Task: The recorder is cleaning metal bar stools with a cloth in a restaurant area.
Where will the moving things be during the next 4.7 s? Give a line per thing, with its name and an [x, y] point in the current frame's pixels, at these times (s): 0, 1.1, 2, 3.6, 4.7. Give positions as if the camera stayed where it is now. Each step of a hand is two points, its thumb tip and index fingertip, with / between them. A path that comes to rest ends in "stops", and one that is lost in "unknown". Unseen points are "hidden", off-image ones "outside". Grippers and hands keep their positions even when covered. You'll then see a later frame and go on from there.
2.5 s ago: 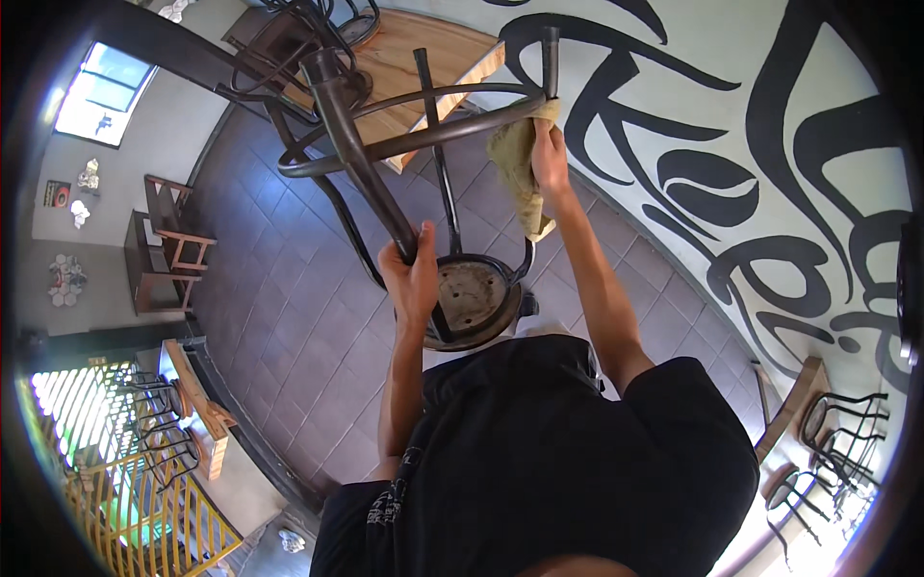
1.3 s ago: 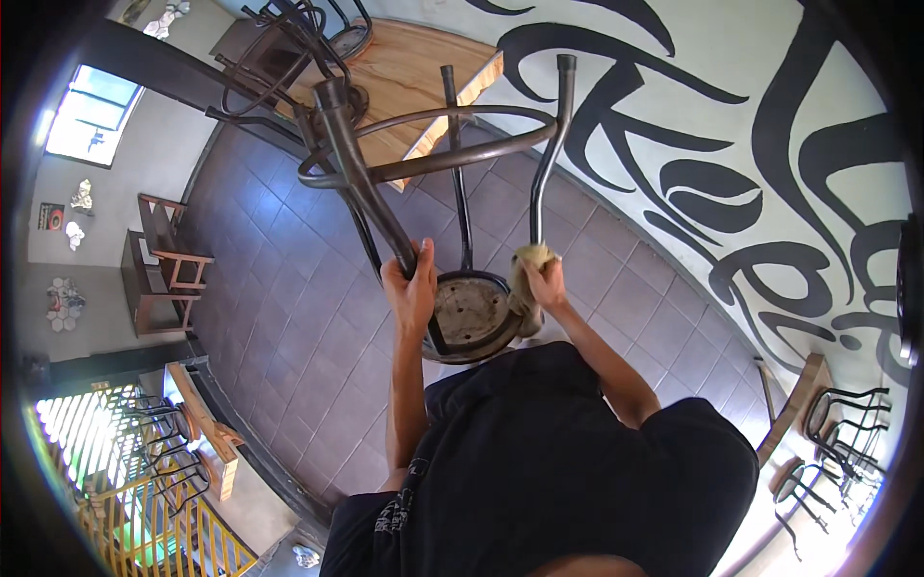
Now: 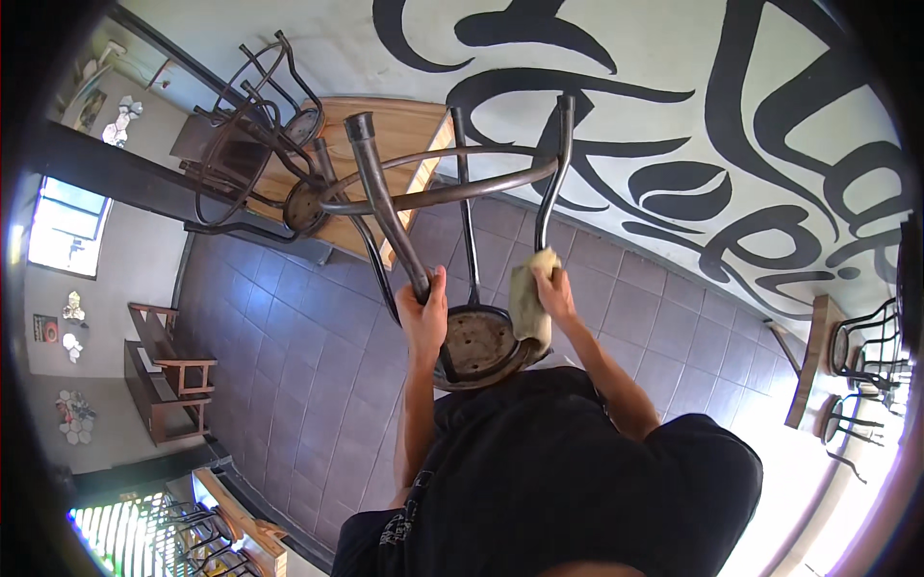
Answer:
black metal bar stool: [455, 245] [506, 287] [437, 378] [485, 375] [549, 344]
yellow-green cloth: [530, 299] [571, 284] [544, 263] [552, 323] [597, 296]
left hand: [440, 266]/[437, 300] [484, 305]/[482, 336] [427, 398]/[426, 421] [449, 393]/[443, 415] [522, 359]/[520, 389]
right hand: [534, 265]/[537, 267] [577, 251]/[573, 259] [571, 169]/[534, 190] [571, 305]/[565, 309] [611, 257]/[599, 269]

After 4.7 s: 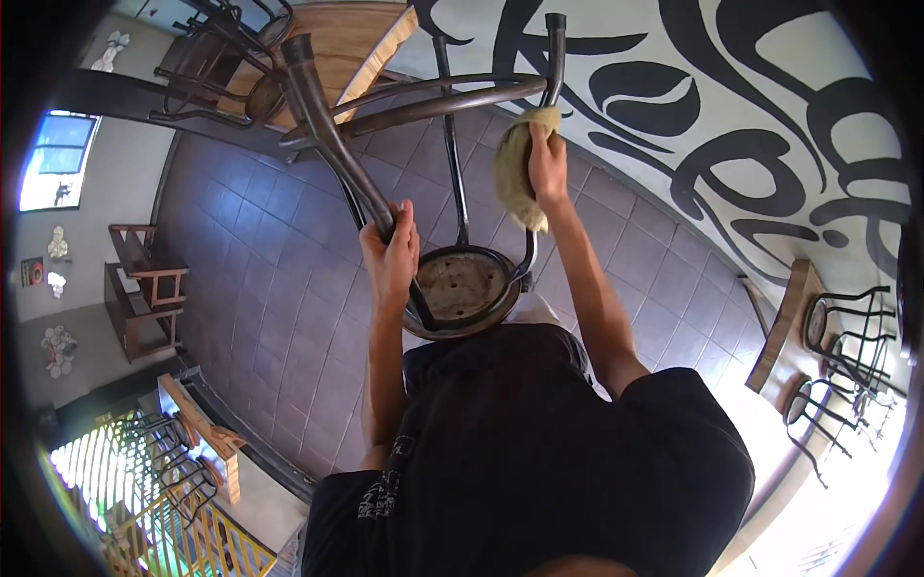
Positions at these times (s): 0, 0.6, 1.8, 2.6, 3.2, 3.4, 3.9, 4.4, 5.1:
black metal bar stool: [440, 188] [369, 163] [380, 183] [371, 207] [414, 250] [435, 263] [437, 297] [397, 308] [371, 281]
yellow-green cloth: [520, 166] [508, 154] [477, 156] [390, 174] [445, 218] [503, 244] [443, 286] [401, 300] [369, 253]
left hand: [409, 200]/[408, 234] [362, 181]/[356, 213] [386, 191]/[380, 217] [379, 213]/[374, 238] [420, 252]/[406, 277] [414, 261]/[408, 289] [417, 304]/[412, 330] [390, 317]/[386, 334] [368, 285]/[370, 309]
right hand: [534, 125]/[525, 140] [495, 158]/[508, 132] [470, 139]/[469, 133] [369, 175]/[363, 144] [428, 219]/[434, 181] [504, 228]/[515, 206] [446, 286]/[450, 265] [392, 282]/[385, 254] [374, 238]/[367, 217]

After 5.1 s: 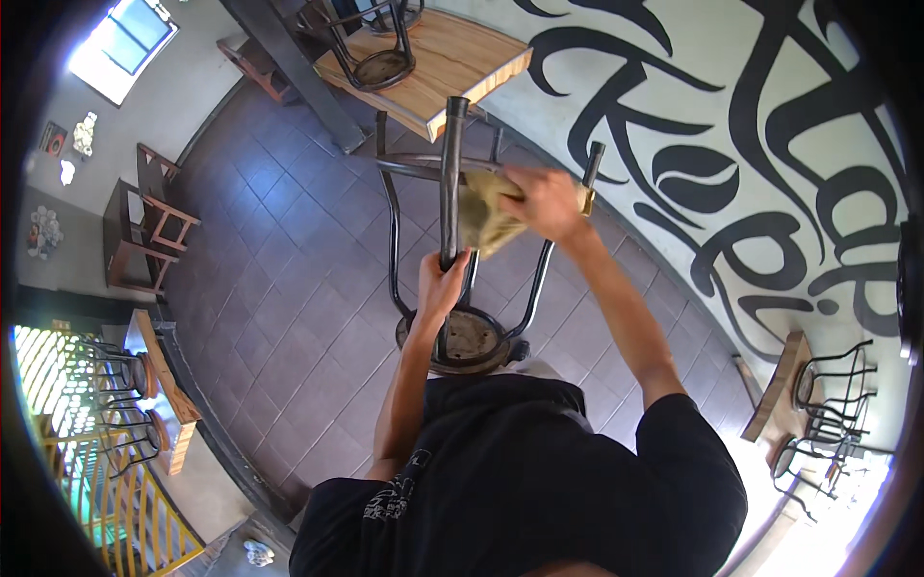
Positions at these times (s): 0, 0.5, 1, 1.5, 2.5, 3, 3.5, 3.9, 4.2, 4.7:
black metal bar stool: [469, 245] [441, 219] [470, 200] [489, 177] [543, 197] [587, 188] [593, 166] [574, 181] [568, 189] [564, 186]
yellow-green cloth: [495, 209] [508, 176] [607, 223] [524, 274] [598, 248] [615, 208] [617, 204] [605, 197] [580, 276] [597, 200]
left hand: [466, 247]/[456, 275] [457, 227]/[443, 252] [489, 197]/[480, 220] [523, 182]/[519, 203] [513, 208]/[504, 225] [555, 211]/[550, 237] [557, 201]/[547, 237] [545, 217]/[539, 241] [540, 219]/[535, 241] [531, 205]/[527, 223]
right hand: [507, 196]/[507, 176] [534, 154]/[524, 165] [664, 269]/[658, 211] [517, 264]/[528, 254] [602, 230]/[602, 235] [615, 205]/[619, 205] [606, 200]/[603, 193] [607, 200]/[606, 199] [579, 265]/[577, 267] [602, 197]/[598, 199]

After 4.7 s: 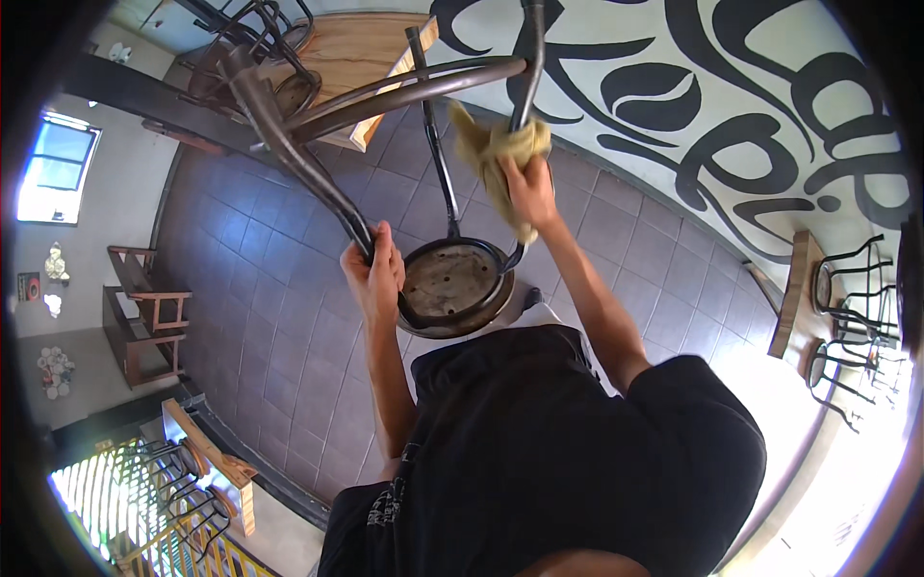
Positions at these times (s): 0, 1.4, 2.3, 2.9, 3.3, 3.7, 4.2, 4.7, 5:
black metal bar stool: [419, 180] [382, 169] [401, 167] [413, 178] [424, 183] [434, 199] [427, 211] [384, 224] [362, 228]
yellow-green cloth: [500, 162] [466, 207] [496, 241] [559, 69] [562, 63] [467, 136] [450, 129] [393, 146] [419, 150]
left hand: [382, 223]/[388, 244] [353, 199]/[347, 231] [367, 203]/[365, 239] [387, 217]/[384, 254] [417, 209]/[410, 245] [420, 221]/[416, 256] [419, 222]/[418, 255] [389, 240]/[390, 269] [362, 248]/[362, 277]
right hand: [500, 158]/[504, 159] [465, 190]/[474, 190] [497, 217]/[494, 215] [585, 14]/[558, 19] [538, 73]/[535, 53] [485, 122]/[476, 100] [403, 158]/[402, 134] [351, 180]/[355, 169] [423, 139]/[421, 122]

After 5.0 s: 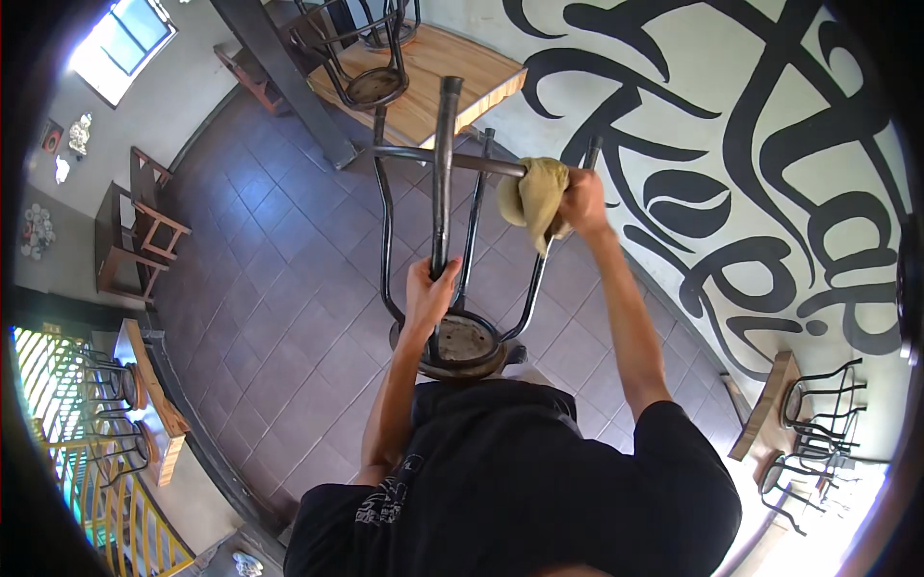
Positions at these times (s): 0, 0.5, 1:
black metal bar stool: [465, 242] [450, 231] [439, 239]
yellow-green cloth: [536, 198] [536, 213] [515, 212]
left hand: [458, 260]/[448, 285] [448, 249]/[435, 273] [440, 252]/[426, 274]
right hand: [543, 190]/[545, 176] [556, 168]/[547, 186] [532, 201]/[528, 186]

